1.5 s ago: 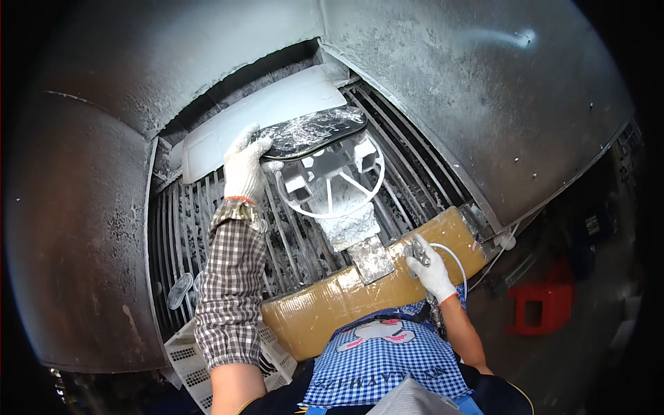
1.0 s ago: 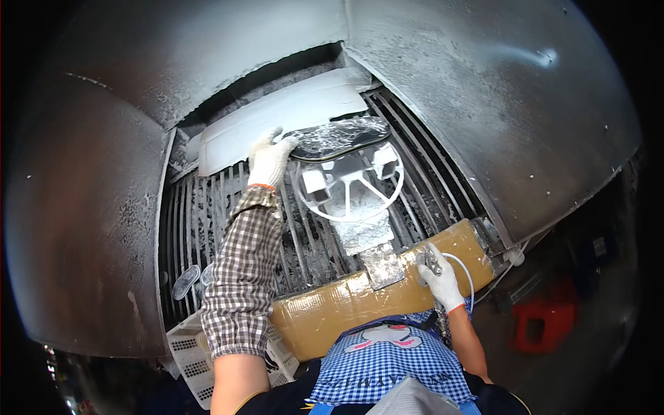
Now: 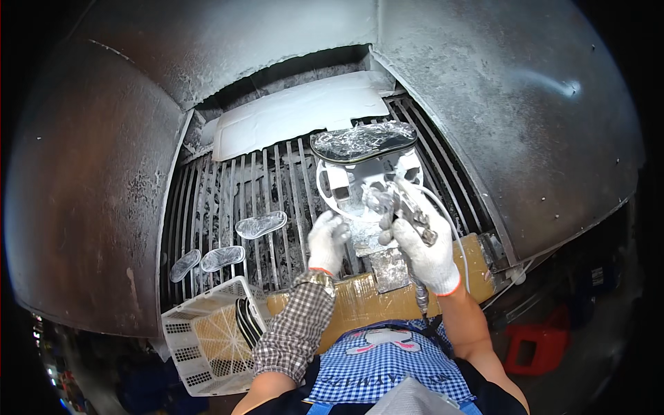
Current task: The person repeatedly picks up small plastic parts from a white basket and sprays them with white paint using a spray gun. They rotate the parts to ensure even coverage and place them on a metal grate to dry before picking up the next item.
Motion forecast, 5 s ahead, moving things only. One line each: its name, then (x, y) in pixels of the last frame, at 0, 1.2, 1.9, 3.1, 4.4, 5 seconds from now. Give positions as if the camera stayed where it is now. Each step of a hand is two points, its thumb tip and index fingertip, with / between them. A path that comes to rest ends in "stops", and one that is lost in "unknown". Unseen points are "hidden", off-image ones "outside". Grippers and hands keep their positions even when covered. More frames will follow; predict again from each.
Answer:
film-masked shoe sole: (364, 142) (364, 142) (364, 142) (379, 141) (373, 142) (378, 143)
metal spray gun: (403, 211) (433, 192) (470, 189) (472, 215) (443, 198) (424, 200)
left hand: (337, 220)/(333, 210) (352, 225)/(357, 210) (342, 223)/(348, 210) (334, 217)/(346, 210) (284, 189)/(295, 186) (309, 207)/(318, 205)
right hand: (397, 224)/(397, 186) (427, 197)/(433, 169) (465, 190)/(472, 166) (470, 223)/(473, 195) (438, 203)/(442, 175) (418, 211)/(423, 179)

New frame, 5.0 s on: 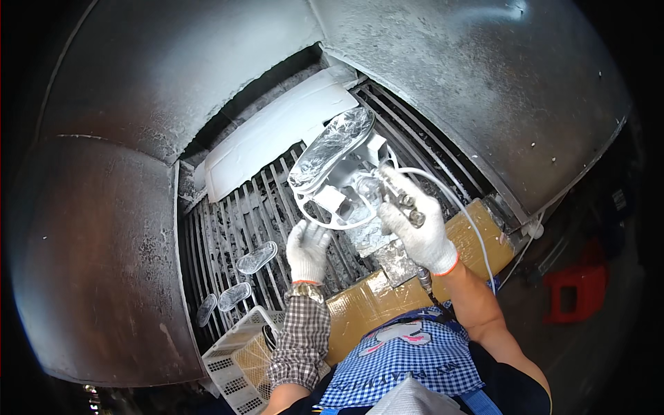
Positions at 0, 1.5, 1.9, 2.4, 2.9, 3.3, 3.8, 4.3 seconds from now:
metal spray gun: (389, 194) (451, 175) (441, 193) (450, 197) (438, 204) (413, 204) (410, 184) (439, 175)
left hand: (297, 226)/(306, 221) (290, 227)/(303, 222) (330, 228)/(345, 221) (310, 230)/(323, 225) (284, 226)/(296, 220) (284, 227)/(296, 224) (318, 240)/(332, 234) (337, 234)/(348, 221)
right hand: (383, 209)/(383, 172) (441, 183)/(447, 151) (436, 204)/(440, 167) (444, 210)/(446, 172) (436, 217)/(433, 178) (408, 218)/(406, 181) (405, 195)/(405, 163) (433, 181)/(439, 148)

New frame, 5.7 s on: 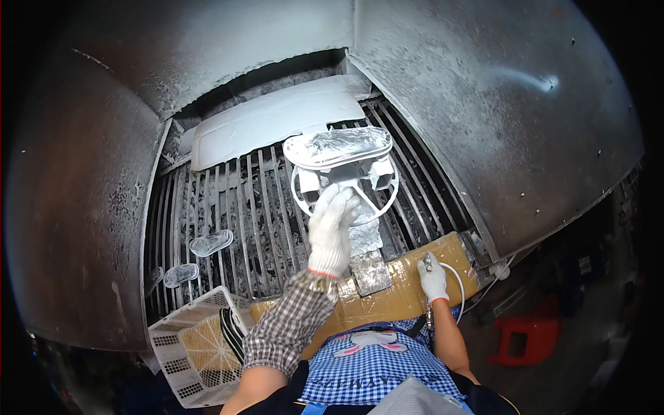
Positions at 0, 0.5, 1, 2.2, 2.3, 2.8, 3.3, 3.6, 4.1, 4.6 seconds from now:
film-masked shoe sole: (338, 146) (340, 144) (243, 216) (241, 256) stops
metal spray gun: (427, 264) (436, 260) (437, 263) (437, 261) (437, 261) (440, 256) stops
left hand: (341, 194)/(340, 185) (351, 153)/(349, 153) (247, 226)/(247, 219) (263, 279)/(264, 273) (232, 290)/(235, 284) (251, 331)/(218, 322) (256, 323)/(222, 318) (240, 333)/(219, 320) (233, 329)/(235, 317) (242, 338)/(229, 332)

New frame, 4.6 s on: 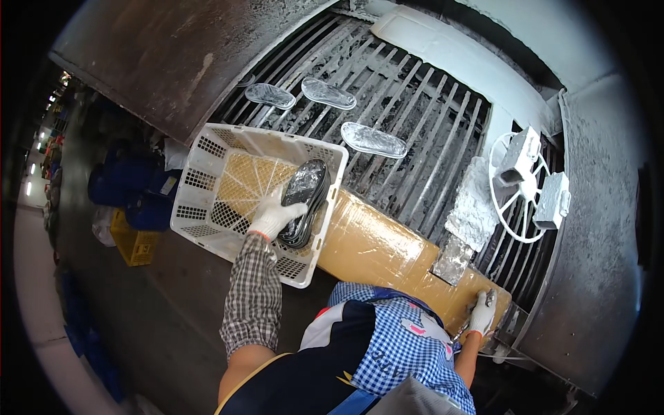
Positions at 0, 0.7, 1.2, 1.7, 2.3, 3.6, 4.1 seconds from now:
film-masked shoe sole: (302, 195) (298, 192) (395, 198) (480, 252) (484, 253) (555, 254) (577, 189)
metal spray gun: (489, 299) (484, 299) (479, 296) (473, 282) (468, 280) (485, 303) (484, 304)
left hand: (303, 209)/(291, 190) (281, 208)/(285, 200) (353, 203)/(354, 184) (451, 234)/(453, 239) (456, 242)/(461, 244) (528, 187)/(529, 173) (549, 134)/(547, 125)
right hand: (483, 292)/(490, 288) (480, 292)/(489, 288) (473, 293)/(490, 288) (463, 288)/(495, 267) (454, 284)/(483, 257) (479, 300)/(500, 292) (480, 300)/(496, 293)

